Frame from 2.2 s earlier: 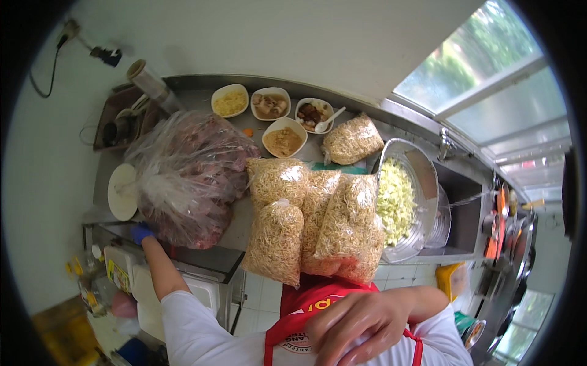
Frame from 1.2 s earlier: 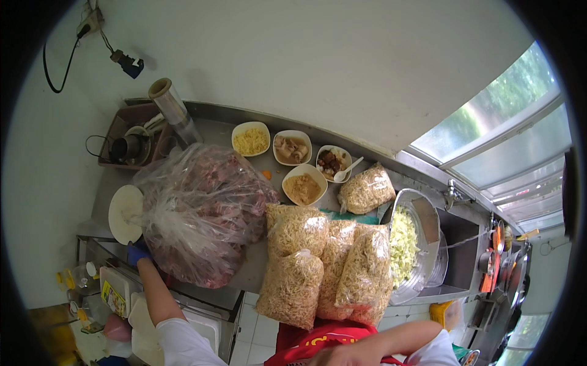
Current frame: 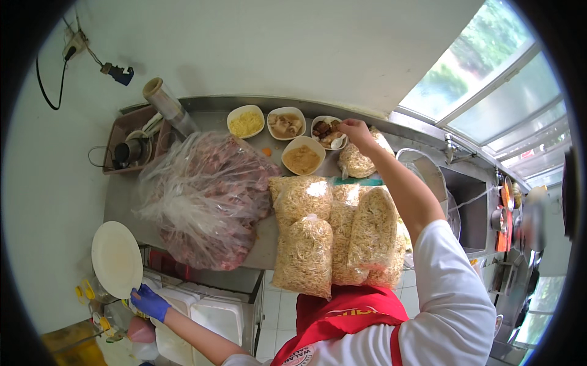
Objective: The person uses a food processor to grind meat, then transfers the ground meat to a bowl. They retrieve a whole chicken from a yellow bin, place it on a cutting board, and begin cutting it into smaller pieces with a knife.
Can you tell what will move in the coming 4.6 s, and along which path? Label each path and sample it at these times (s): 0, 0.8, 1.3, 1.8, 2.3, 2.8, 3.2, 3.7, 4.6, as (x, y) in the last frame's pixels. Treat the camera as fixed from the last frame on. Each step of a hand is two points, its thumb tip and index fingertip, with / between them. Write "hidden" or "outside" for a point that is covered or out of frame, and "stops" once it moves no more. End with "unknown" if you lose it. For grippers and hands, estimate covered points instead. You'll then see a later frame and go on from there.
white plate: (116, 260) (369, 211) (452, 218) (466, 216) (461, 248) (474, 285) (468, 283) (468, 258) (508, 225)
left hand: (133, 292)/(133, 287) (347, 267)/(342, 252) (438, 243)/(436, 237) (456, 234)/(454, 228) (461, 279)/(456, 272) (475, 309)/(467, 308) (466, 306)/(461, 303) (465, 286)/(462, 280) (510, 243)/(508, 238)
right hand: (337, 127)/(338, 130) (518, 343)/(513, 344) (483, 241)/(480, 239) (474, 199)/(471, 197) (483, 170)/(481, 171) (490, 162)/(486, 162) (478, 225)/(472, 223) (538, 281)/(535, 282) (531, 244)/(529, 246)

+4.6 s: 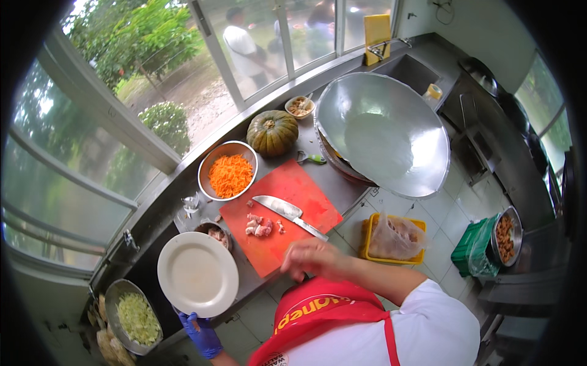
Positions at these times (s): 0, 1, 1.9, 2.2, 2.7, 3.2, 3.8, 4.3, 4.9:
white plate: (198, 274) (224, 197) (285, 185) (319, 184) (337, 181) (349, 178) (344, 179) stops
stack of large metal basins: (382, 134) (373, 127) (356, 92) (361, 87) (356, 90) stops
steel kitchen knife: (288, 214) (288, 214) (288, 214) (288, 214) (288, 214) (288, 214) (288, 214) (281, 212) (324, 198)
left hand: (192, 316)/(187, 309) (213, 240)/(214, 232) (286, 201)/(281, 196) (306, 211)/(304, 202) (324, 203)/(322, 203) (297, 246)/(291, 247) (274, 272)/(255, 263) (274, 245)/(261, 235) (281, 239)/(272, 229)
right hand: (293, 255)/(285, 268) (366, 177)/(358, 173) (357, 125)/(358, 124) (365, 120)/(359, 118) (362, 150)/(360, 148) (374, 175)/(368, 159) (338, 214)/(339, 210) (308, 230)/(301, 217) (340, 210)/(341, 214)

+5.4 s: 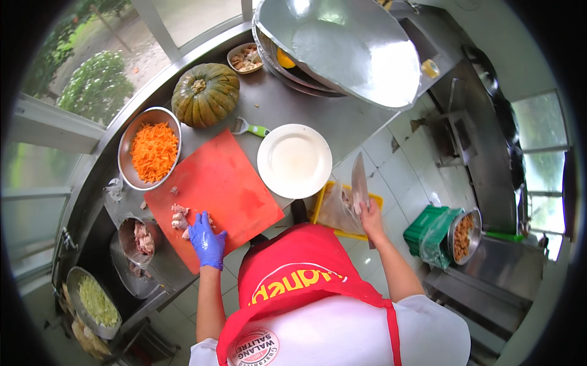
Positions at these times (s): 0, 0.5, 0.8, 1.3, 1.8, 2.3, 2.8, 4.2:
steel kitchen knife: (361, 192) (371, 145) (401, 125) (371, 149) (366, 138) (373, 195) (272, 204) (254, 188)
raw pork pieces: (185, 221) (180, 221) (182, 221) (179, 224) (177, 221) (185, 222) (203, 220) (197, 222)
left hand: (223, 234)/(204, 214) (216, 238)/(198, 218) (217, 234)/(199, 215) (210, 236)/(196, 220) (208, 238)/(193, 218) (214, 228)/(195, 214) (201, 190)/(195, 186) (182, 206)/(177, 207)
right hand: (362, 201)/(363, 203) (373, 155)/(372, 156) (387, 136)/(385, 142) (377, 156)/(375, 158) (383, 154)/(383, 145) (372, 205)/(372, 205) (294, 219)/(297, 213) (271, 204)/(275, 198)

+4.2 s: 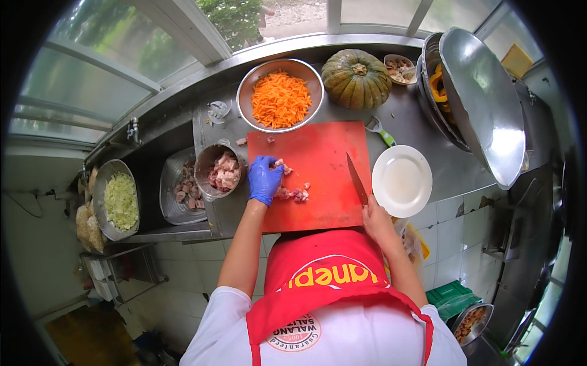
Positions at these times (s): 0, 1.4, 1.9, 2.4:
steel kitchen knife: (359, 185) (340, 192) (340, 195) (321, 175)
raw pork pieces: (289, 186) (289, 197) stops
left hand: (281, 164)/(275, 162) (322, 200)/(319, 193) (332, 196)/(332, 192) (326, 195)/(327, 192)
right hand: (366, 207)/(371, 204) (357, 219)/(361, 211) (362, 220)/(362, 212) (339, 200)/(344, 192)

